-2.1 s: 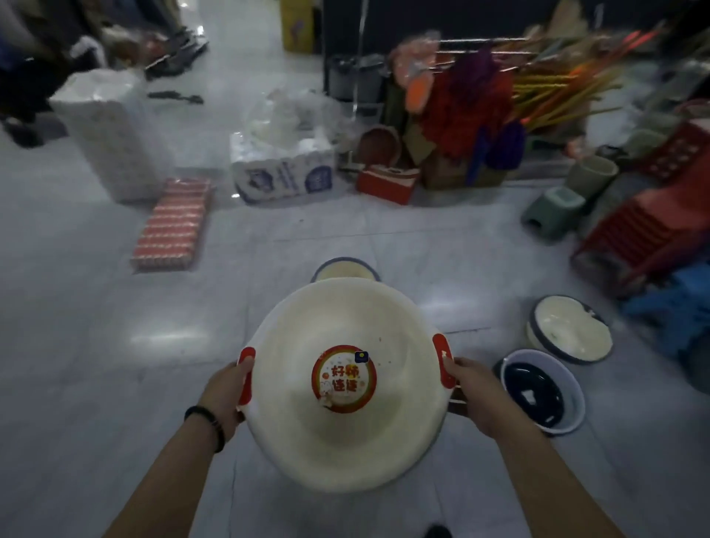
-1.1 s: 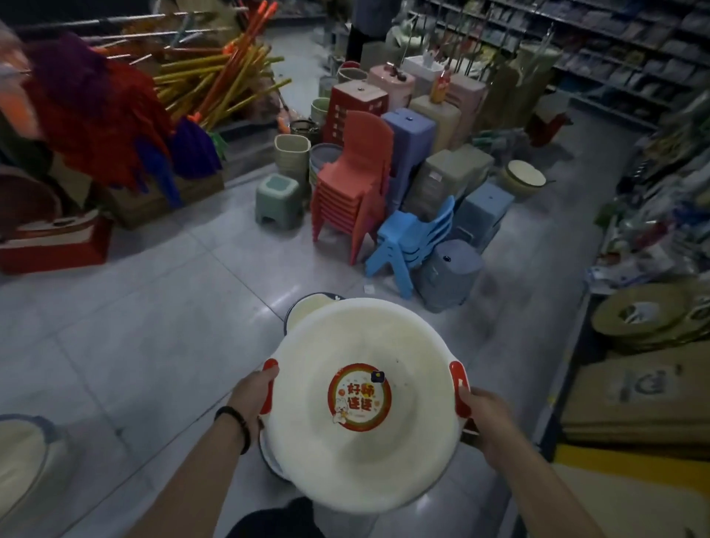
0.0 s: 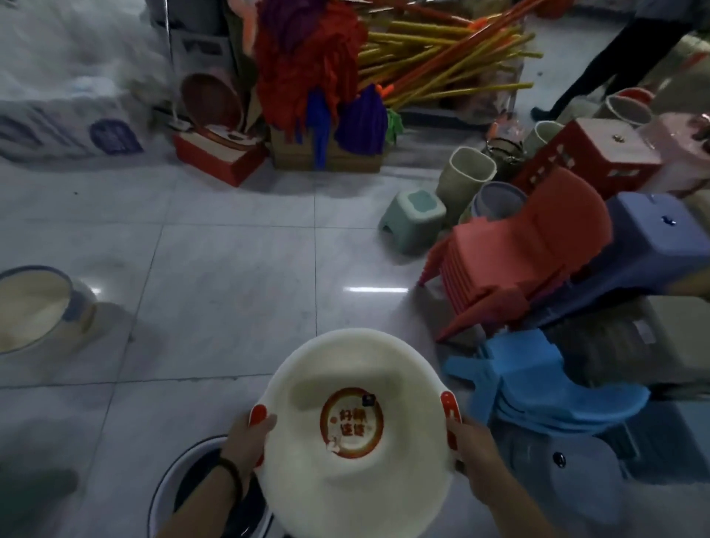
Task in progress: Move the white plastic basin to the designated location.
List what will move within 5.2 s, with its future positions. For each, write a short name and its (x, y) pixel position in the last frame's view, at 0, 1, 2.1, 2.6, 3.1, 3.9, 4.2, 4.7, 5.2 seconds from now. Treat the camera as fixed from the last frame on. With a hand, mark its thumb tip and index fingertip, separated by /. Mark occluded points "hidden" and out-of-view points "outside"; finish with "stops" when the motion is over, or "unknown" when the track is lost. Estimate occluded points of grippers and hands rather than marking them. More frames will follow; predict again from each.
white basin with red handles: (355, 433) (339, 393) (394, 383) (583, 413) outside outside outside outside outside
cream basin with dark blue-gray exterior: (331, 388) (331, 388) (385, 324) hidden hidden hidden hidden hidden outside
left hand: (276, 419)/(275, 424) (305, 421)/(294, 425) (335, 380)/(341, 386) (497, 324)/(499, 341) outside outside outside outside outside
right hand: (448, 419)/(444, 424) (373, 372)/(374, 368) (443, 359)/(438, 371) outside/(659, 470) outside outside outside outside outside

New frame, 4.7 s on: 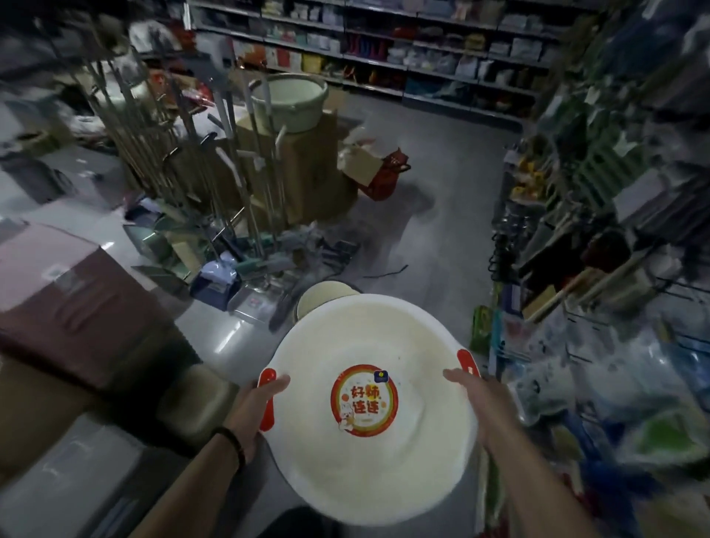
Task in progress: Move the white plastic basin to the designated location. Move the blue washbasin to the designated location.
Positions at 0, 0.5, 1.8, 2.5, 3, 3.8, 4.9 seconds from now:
white basin with red handles: (368, 408) (358, 276) (331, 285) (331, 285) hidden hidden hidden
cream basin with dark blue-gray exterior: hidden (350, 228) (312, 260) hidden hidden hidden hidden
left hand: (293, 374)/(286, 375) (315, 287)/(302, 285) (316, 289)/(312, 296) (250, 362)/(258, 371) outside unknown
right hand: (441, 370)/(456, 372) (402, 268)/(408, 260) (344, 275)/(345, 276) (250, 328)/(243, 334) outside unknown

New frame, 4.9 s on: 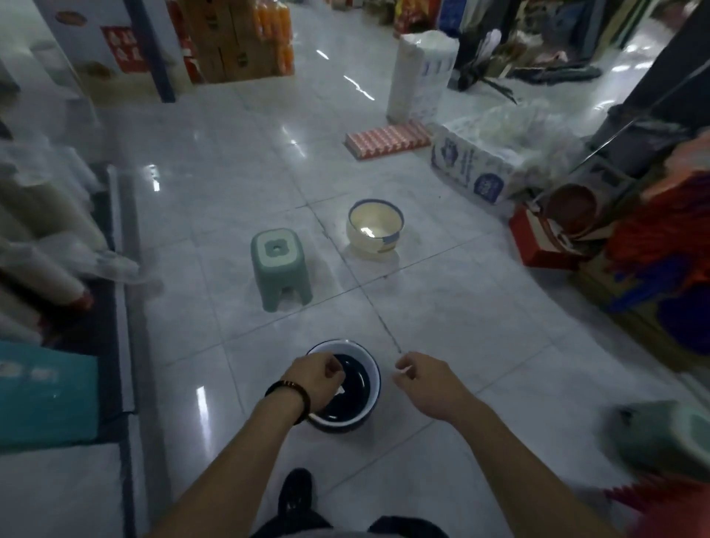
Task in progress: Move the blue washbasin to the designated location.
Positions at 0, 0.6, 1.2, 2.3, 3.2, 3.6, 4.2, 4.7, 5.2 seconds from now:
cream basin with blue rim: (375, 225) (375, 225) (375, 225) (374, 225) (413, 184) (487, 153) (603, 259) (661, 506) outside
left hand: (340, 372)/(341, 373) (418, 225)/(414, 228) (406, 162)/(402, 167) (370, 192)/(365, 205) (415, 156)/(417, 159) (496, 117)/(490, 104) (663, 225)/(656, 235) outside outside
right hand: (395, 373)/(398, 369) (458, 220)/(458, 224) (442, 170)/(443, 177) (399, 232)/(393, 235) (435, 192)/(430, 201) (508, 185)/(506, 182) (618, 282)/(605, 278) outside unknown

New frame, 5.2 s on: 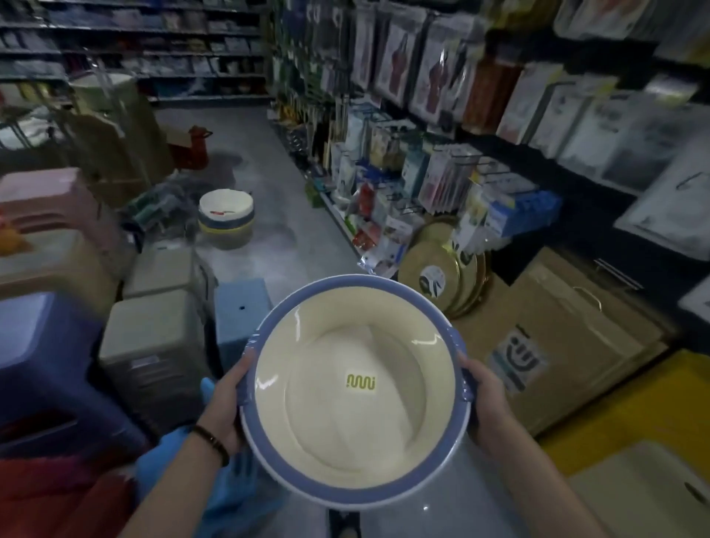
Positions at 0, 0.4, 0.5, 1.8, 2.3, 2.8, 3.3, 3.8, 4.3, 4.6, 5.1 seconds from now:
cream basin with blue rim: (355, 390) (397, 256) (395, 238) (275, 148) (242, 156) (228, 192) stops
left hand: (257, 351)/(281, 357) (334, 217)/(347, 226) (338, 202)/(349, 209) (253, 129)/(253, 133) (220, 144)/(220, 146) (214, 184)/(212, 185) (211, 181)/(207, 190) (218, 127)/(218, 135) (289, 148)/(291, 154) (332, 179)/(332, 186) (411, 252)/(414, 260)
right hand: (454, 354)/(438, 361) (460, 230)/(454, 235) (452, 212)/(446, 215) (293, 123)/(290, 123) (250, 128)/(248, 132) (230, 166)/(228, 168) (228, 165)/(227, 167) (212, 121)/(210, 127) (273, 138)/(268, 144) (300, 169)/(297, 176) (381, 253)/(375, 273)

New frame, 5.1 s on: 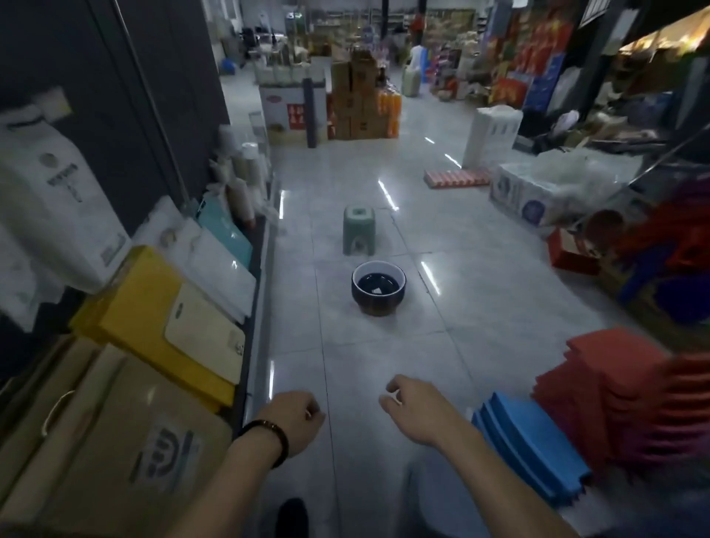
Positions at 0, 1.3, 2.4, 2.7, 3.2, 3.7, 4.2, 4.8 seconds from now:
navy panda washbasin: (378, 286) (378, 286) (379, 281) (399, 250) (418, 213) (407, 286) outside hidden
left hand: (326, 413)/(319, 417) (366, 195)/(363, 201) (368, 252)/(370, 263) (386, 221)/(387, 230) (421, 176)/(426, 188) (434, 220)/(438, 243) (535, 454)/(530, 492) unknown
right hand: (381, 396)/(390, 390) (389, 207)/(393, 213) (405, 274)/(399, 276) (421, 244)/(417, 249) (414, 198)/(413, 213) (362, 280)/(362, 291) outside unknown

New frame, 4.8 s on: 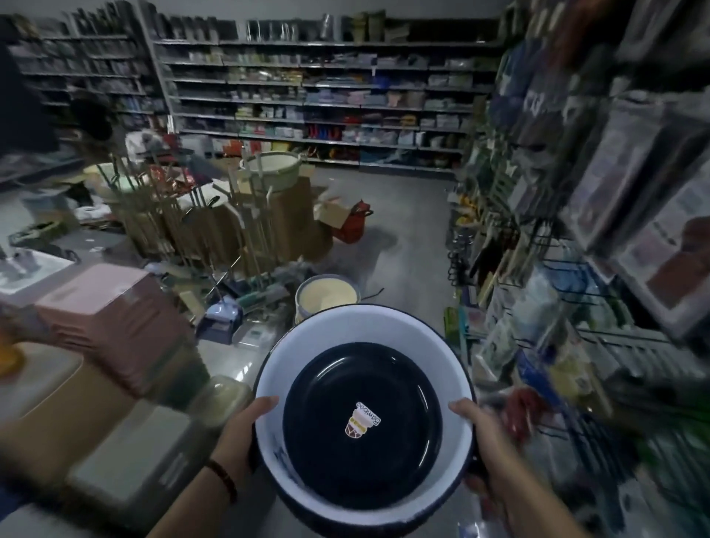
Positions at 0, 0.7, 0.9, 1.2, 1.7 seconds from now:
navy panda washbasin: (363, 419) (351, 257) (349, 247) (341, 255) (328, 282)
left hand: (280, 402)/(289, 399) (312, 263)/(308, 260) (317, 251)/(310, 250) (314, 260)/(305, 260) (302, 285)/(297, 284)
right hand: (445, 403)/(437, 414) (389, 255)/(385, 261) (381, 245)/(378, 250) (369, 257)/(365, 258) (353, 283)/(351, 283)

